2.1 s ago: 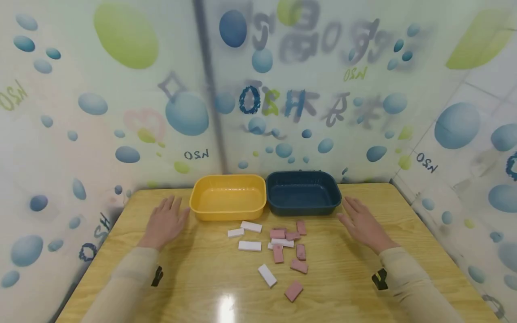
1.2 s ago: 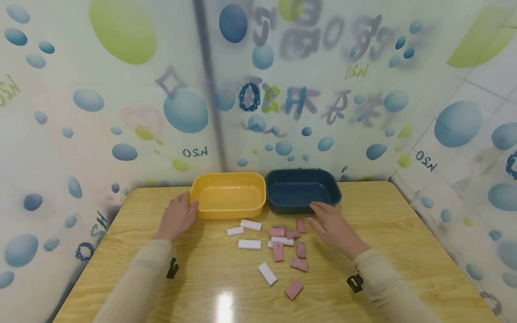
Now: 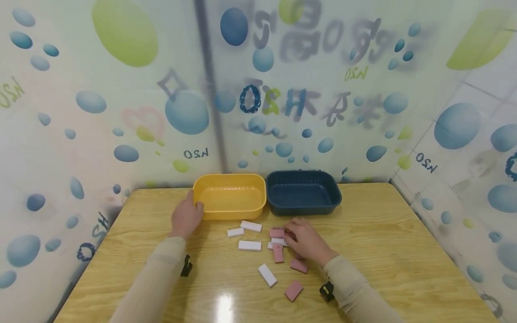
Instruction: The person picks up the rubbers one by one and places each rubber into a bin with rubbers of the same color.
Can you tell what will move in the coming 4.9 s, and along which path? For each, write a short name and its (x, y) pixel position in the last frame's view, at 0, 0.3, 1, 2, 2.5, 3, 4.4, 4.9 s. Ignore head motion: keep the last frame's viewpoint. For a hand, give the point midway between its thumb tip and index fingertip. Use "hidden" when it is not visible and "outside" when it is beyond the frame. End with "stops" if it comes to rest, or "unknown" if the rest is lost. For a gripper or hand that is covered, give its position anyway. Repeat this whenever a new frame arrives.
pink rubber: (277, 232) (277, 232) (277, 233) (271, 224) (267, 217) (260, 206) (251, 202) hidden
left hand: (190, 196) (189, 196) (185, 200) (187, 206) stops
right hand: (280, 233) (278, 233) (277, 233) (271, 227) (266, 218) (259, 208) (251, 203) (252, 203)

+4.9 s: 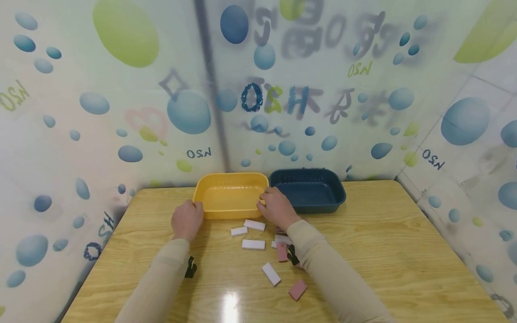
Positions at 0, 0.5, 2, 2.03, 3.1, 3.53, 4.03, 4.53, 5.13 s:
pink rubber: (282, 253) (282, 253) (282, 253) (282, 253) (282, 251) (279, 247) (277, 235) (270, 219) (261, 204)
right hand: (255, 203) (264, 202) (280, 249) (280, 250) (278, 250) (275, 246) (273, 236) (267, 220) (258, 206)

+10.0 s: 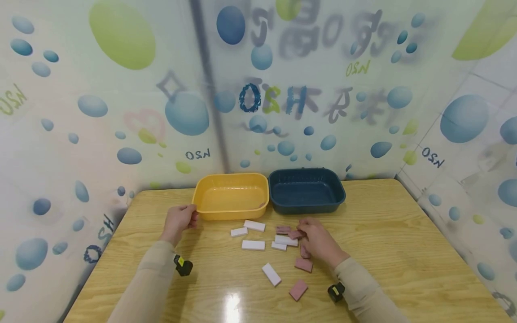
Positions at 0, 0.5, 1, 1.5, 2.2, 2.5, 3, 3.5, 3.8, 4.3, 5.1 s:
pink rubber: (295, 234) (295, 234) (295, 234) (295, 233) (290, 228) (285, 223) (276, 213) (269, 206) (266, 205) (261, 204) (257, 202)
right hand: (297, 233) (296, 233) (296, 234) (293, 234) (288, 229) (283, 225) (274, 217) (267, 211) (262, 209) (260, 208) (252, 206)

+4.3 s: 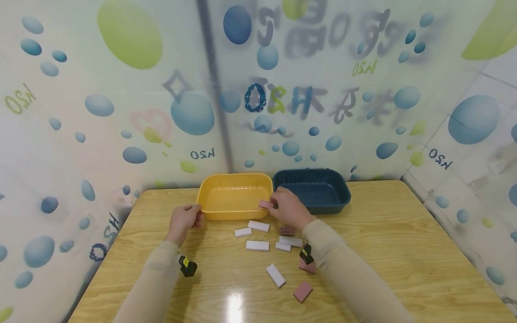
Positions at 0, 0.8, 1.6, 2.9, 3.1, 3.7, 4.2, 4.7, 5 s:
right hand: (264, 208) (257, 206) (256, 207) (268, 211) (271, 213) (282, 221) (284, 226) (287, 229) (289, 231)

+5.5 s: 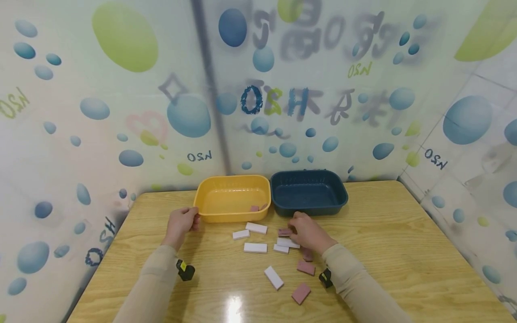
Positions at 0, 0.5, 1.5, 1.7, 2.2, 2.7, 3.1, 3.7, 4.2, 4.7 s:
pink rubber: (285, 232) (285, 232) (282, 225) (279, 222) (276, 218) (274, 214) (272, 211) (267, 205) (263, 202) (261, 200)
right hand: (286, 233) (286, 233) (282, 228) (279, 225) (277, 222) (273, 218) (272, 214) (267, 208) (264, 207) (262, 206)

